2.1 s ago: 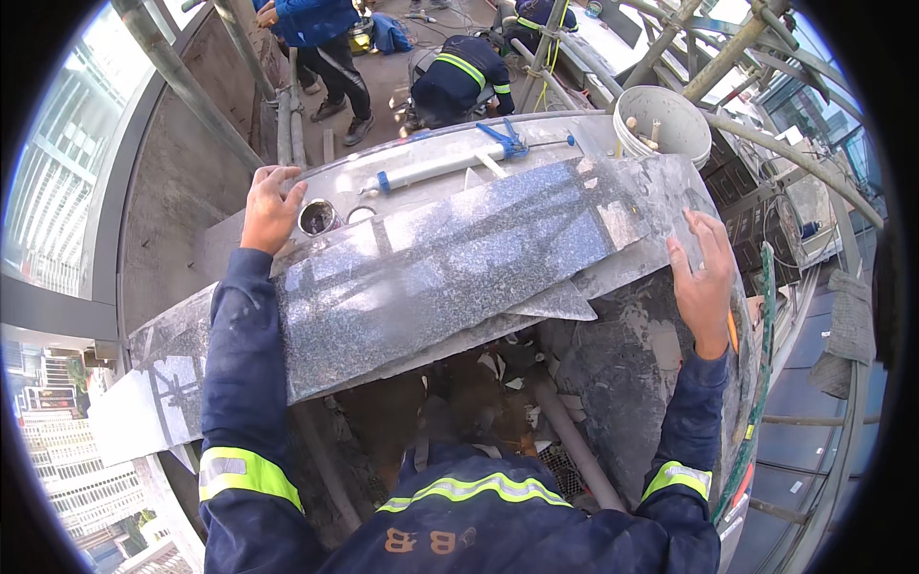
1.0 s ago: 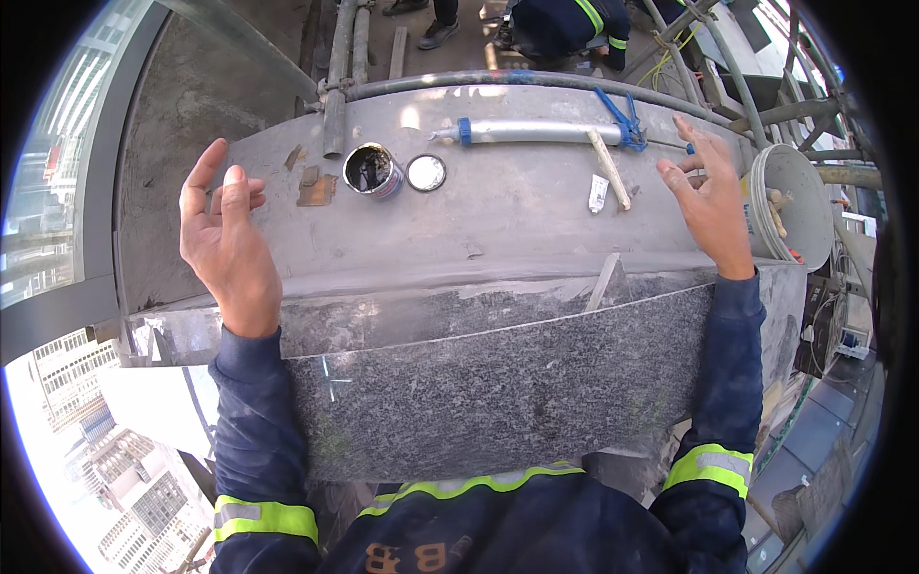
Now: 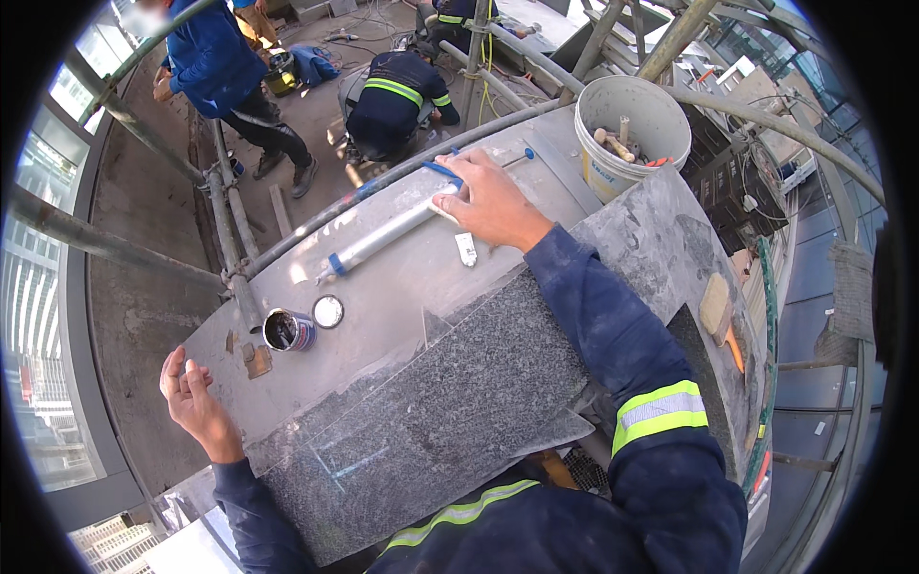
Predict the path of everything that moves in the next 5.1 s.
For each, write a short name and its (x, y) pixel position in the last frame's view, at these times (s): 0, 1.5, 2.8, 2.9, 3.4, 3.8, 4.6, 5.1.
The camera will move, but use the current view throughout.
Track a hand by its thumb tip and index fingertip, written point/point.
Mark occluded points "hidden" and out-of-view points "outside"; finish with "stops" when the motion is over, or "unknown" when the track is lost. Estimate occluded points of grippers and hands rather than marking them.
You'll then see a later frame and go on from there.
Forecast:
left hand: (187, 363)/(181, 347) (278, 375)/(267, 355) (270, 376)/(265, 357) (271, 380)/(266, 360) (278, 379)/(271, 359) stops
right hand: (440, 200)/(445, 162) (414, 211)/(416, 172) (402, 206)/(405, 176) (403, 213)/(404, 184) (413, 212)/(412, 177) (417, 215)/(416, 180) (420, 205)/(415, 173) (420, 203)/(414, 173)

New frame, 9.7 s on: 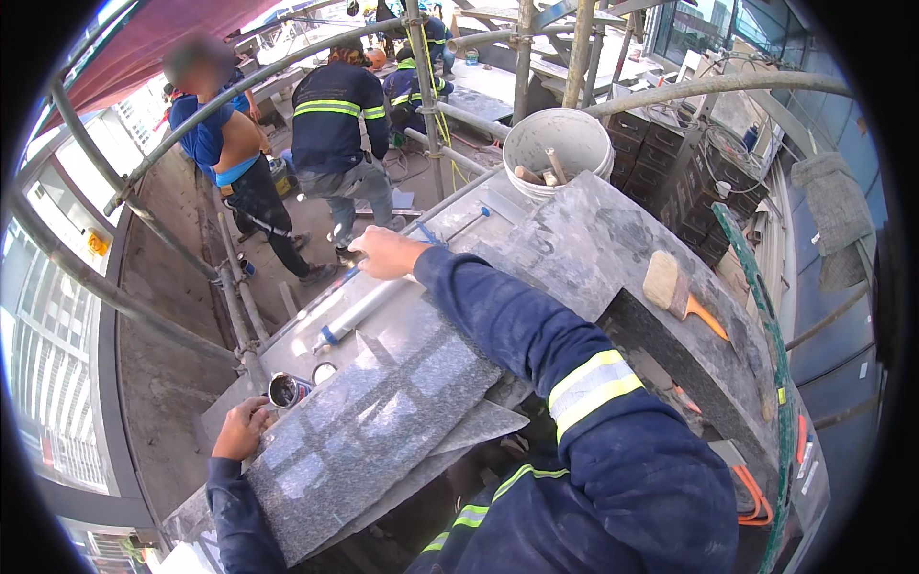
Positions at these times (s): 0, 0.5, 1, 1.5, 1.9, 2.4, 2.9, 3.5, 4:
right hand: (363, 267)/(350, 249) (360, 232)/(371, 188) (363, 223)/(375, 180) (366, 207)/(380, 181) (377, 211)/(395, 177) (457, 170)/(478, 131) (456, 172)/(468, 145) (435, 214)/(442, 181) (423, 208)/(431, 168)

